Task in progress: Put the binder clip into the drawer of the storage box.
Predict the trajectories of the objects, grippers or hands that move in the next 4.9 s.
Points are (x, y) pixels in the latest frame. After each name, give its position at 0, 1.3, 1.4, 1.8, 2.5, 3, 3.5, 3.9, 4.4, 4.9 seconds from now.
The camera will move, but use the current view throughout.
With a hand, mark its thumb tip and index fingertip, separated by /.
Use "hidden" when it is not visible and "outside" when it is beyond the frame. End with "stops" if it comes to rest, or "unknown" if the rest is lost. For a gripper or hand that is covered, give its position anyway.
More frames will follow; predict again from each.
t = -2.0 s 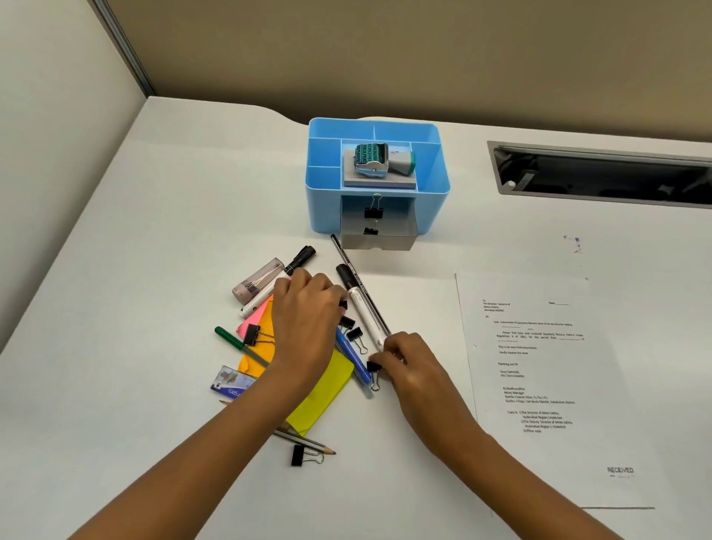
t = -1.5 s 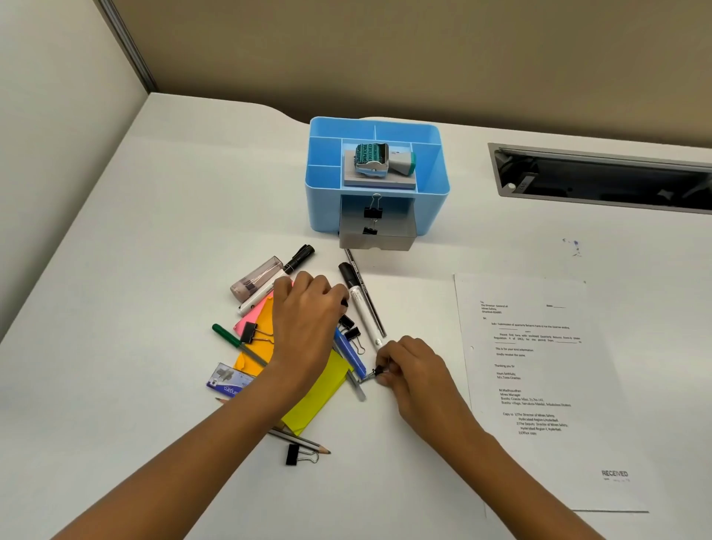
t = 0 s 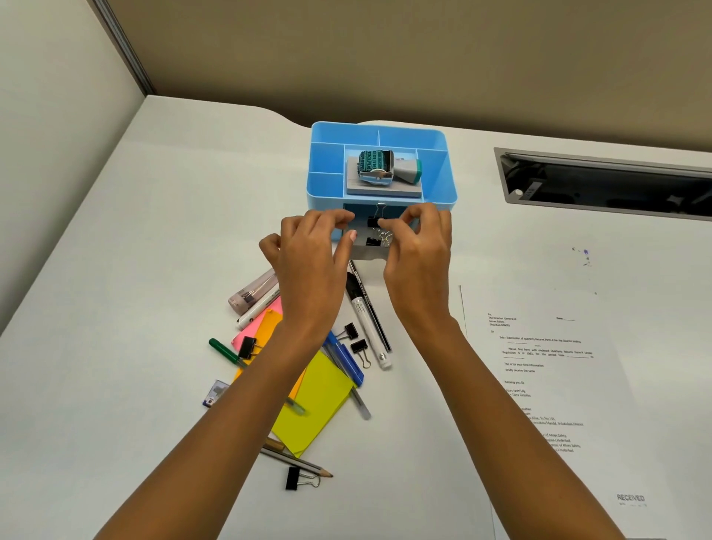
black binder clip: (377, 225) (391, 239) (392, 238) (391, 239) (391, 239) (391, 239) hidden hidden hidden hidden
black binder clip: (350, 331) (350, 331) (350, 331) (346, 322) (338, 308) (324, 267) (372, 232) hidden hidden hidden
black binder clip: (359, 346) (359, 346) (359, 346) (368, 349) (382, 352) (405, 319) (389, 237) hidden hidden hidden
left hand: (350, 229)/(344, 211) (352, 237)/(348, 218) (345, 240)/(342, 224) (327, 308)/(333, 282) (330, 313)/(336, 301) (325, 268)/(328, 254) (369, 219)/(362, 217) (344, 274)/(345, 254) (297, 489)/(314, 455) (287, 523)/(309, 484)
right hand: (395, 235)/(392, 216) (405, 239)/(394, 222) (413, 248)/(400, 229) (355, 367)/(347, 335) (378, 401)/(377, 364) (413, 327)/(398, 304) (394, 222)/(393, 214) (370, 286)/(376, 275) (374, 362)/(358, 327) (369, 361)/(366, 339)

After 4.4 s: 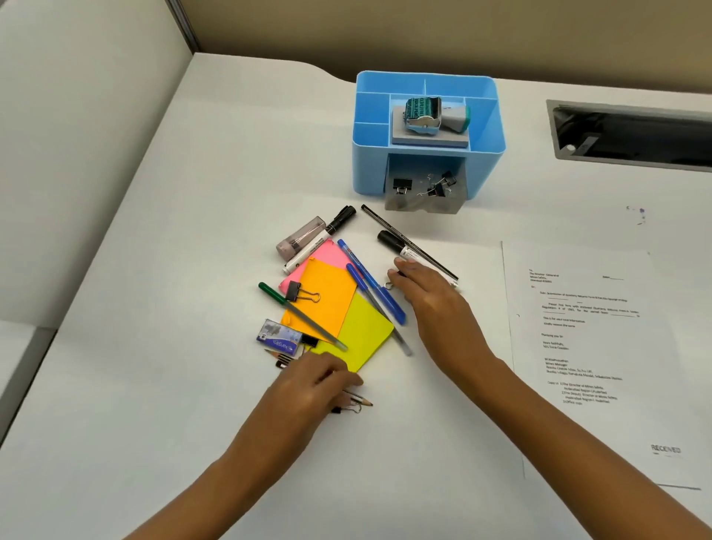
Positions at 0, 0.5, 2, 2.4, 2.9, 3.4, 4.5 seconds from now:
black binder clip: (395, 278) (399, 286) (425, 183) hidden hidden hidden hidden
black binder clip: (294, 291) (294, 291) (294, 291) (293, 290) (305, 293) (426, 181) hidden
black binder clip: (309, 341) (309, 341) (309, 341) (309, 341) (309, 341) (309, 341) (303, 356)
left hand: (341, 413)/(356, 386) (331, 441)/(351, 410) (392, 198)/(389, 187) (252, 271)/(258, 254) (237, 288)/(237, 258) (245, 298)/(238, 260) (238, 318)/(223, 283)
right hand: (411, 310)/(398, 277) (408, 308)/(405, 288) (437, 199)/(432, 187) (320, 299)/(303, 287) (316, 294)/(310, 292) (437, 183)/(439, 180) (332, 352)/(321, 345)

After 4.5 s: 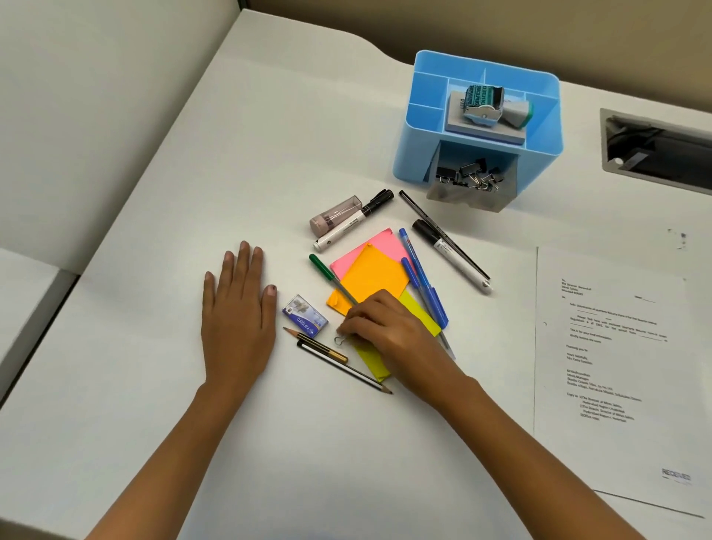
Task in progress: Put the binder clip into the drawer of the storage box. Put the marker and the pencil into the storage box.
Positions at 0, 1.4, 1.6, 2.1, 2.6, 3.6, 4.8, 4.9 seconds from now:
translucent grey drawer: (472, 184) (472, 184) (479, 174) (481, 156) (490, 147) stops
white marker with black cap: (452, 256) (452, 256) (452, 256) (452, 256) (452, 256) (517, 239) (580, 130) (580, 130)
white marker with black cap: (353, 220) (353, 220) (353, 220) (353, 220) (353, 220) (381, 205) (408, 202) (418, 196)
left hand: (265, 288)/(253, 250) (443, 180)/(432, 132) (460, 199)/(444, 123) (445, 163)/(438, 123) (432, 183)/(430, 137) (369, 226)/(364, 203) (383, 218)/(393, 196) (394, 210)/(405, 189)
right hand: (357, 334)/(346, 326) (493, 198)/(527, 165) (494, 188)/(544, 146) (503, 161)/(540, 146) (488, 201)/(515, 181) (493, 239)/(502, 232) (561, 125)/(595, 111) (565, 130)/(593, 116)

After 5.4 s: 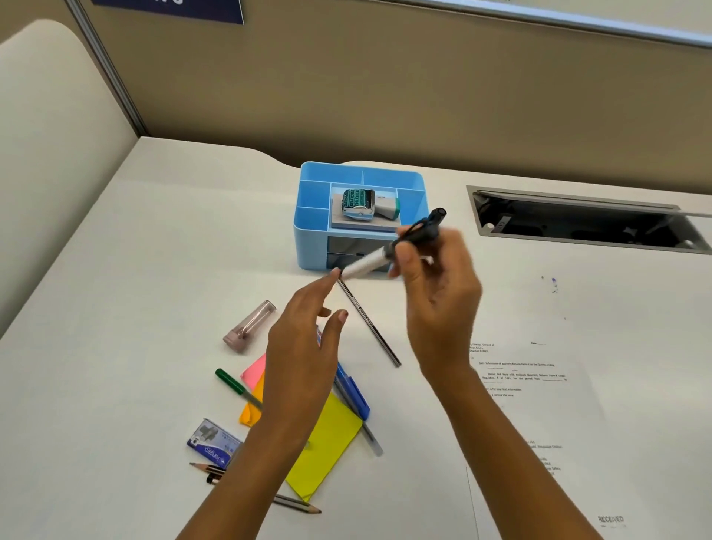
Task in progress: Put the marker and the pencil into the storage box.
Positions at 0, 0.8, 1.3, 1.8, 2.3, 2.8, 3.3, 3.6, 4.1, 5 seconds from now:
white marker with black cap: (387, 252) (430, 209) (430, 209) (415, 203) stops
dark striped pencil: (368, 320) (368, 320) (368, 320) (368, 320) (361, 319) (371, 299) (362, 297) (352, 245) (329, 212) (327, 227)
long striped pencil: (289, 502) (289, 502) (289, 502) (289, 502) (289, 502) (289, 502) (289, 502) (289, 502) (289, 502) (254, 515)
left hand: (344, 309)/(339, 267) (334, 360)/(337, 337) (333, 359)/(336, 337) (324, 356)/(337, 339) (315, 353)/(329, 342) (334, 346)/(337, 322) (350, 326)/(360, 311) (324, 325)/(309, 287) (304, 353)/(302, 335) (207, 426)/(216, 409)
right hand: (405, 245)/(406, 236) (427, 207)/(438, 192) (420, 204)/(445, 188) (384, 308)/(388, 290) (382, 349)/(388, 340) (407, 342)/(405, 342) (351, 302)/(359, 294) (347, 209)/(355, 211) (319, 196)/(332, 201) (260, 506)/(266, 481)

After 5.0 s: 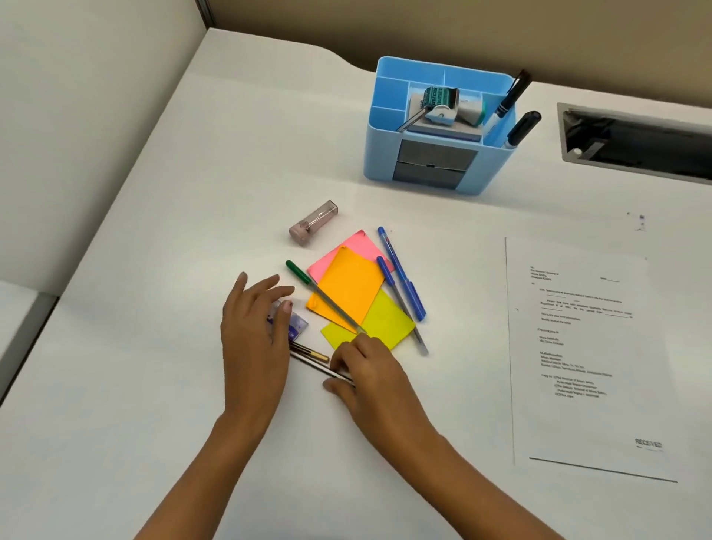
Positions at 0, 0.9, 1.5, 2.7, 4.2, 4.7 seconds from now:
long striped pencil: (326, 370) (439, 140) (409, 107) hidden hidden hidden
short black and gold pencil: (306, 351) (317, 351) (330, 295) (322, 177) (395, 128) (397, 126)
left hand: (282, 302)/(288, 291) (330, 363)/(324, 352) (349, 297)/(342, 290) (313, 216)/(324, 207) (292, 248)/(287, 213) (291, 249)/(287, 213)
right hand: (324, 372)/(329, 355) (462, 125)/(461, 123) (406, 92)/(420, 88) (383, 172)/(382, 169) (410, 138)/(420, 123) (394, 86)/(403, 96)

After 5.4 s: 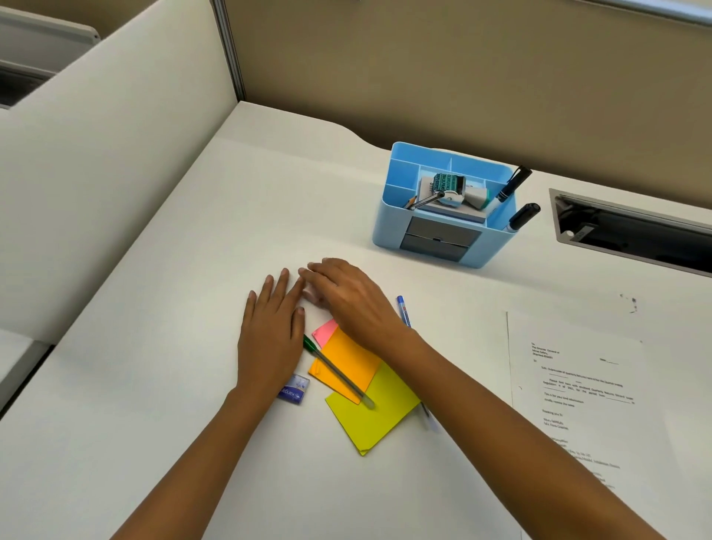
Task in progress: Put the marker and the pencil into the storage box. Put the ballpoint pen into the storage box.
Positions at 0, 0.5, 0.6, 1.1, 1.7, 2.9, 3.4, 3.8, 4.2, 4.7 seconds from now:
translucent pink sharpener: (313, 294) (349, 223) (376, 180) (410, 161) hidden (394, 183) stops
blue ballpoint pen: (404, 313) (404, 313) (404, 313) (404, 313) (404, 313) (424, 299) (503, 157) (455, 140) (452, 152) (457, 164)
left hand: (298, 306)/(296, 274) (286, 299)/(300, 284) (283, 298)/(296, 282) (285, 297)/(289, 276) (282, 297)/(288, 276) (290, 300)/(284, 271) (301, 309)/(284, 269) stops
right hand: (317, 293)/(309, 269) (348, 231)/(353, 188) (369, 194)/(377, 148) (415, 158)/(422, 146) (388, 179)/(406, 164) (426, 301)/(426, 285) (466, 135)/(455, 136) (439, 146)/(438, 155) (455, 147)/(456, 147) (409, 317)/(411, 308)

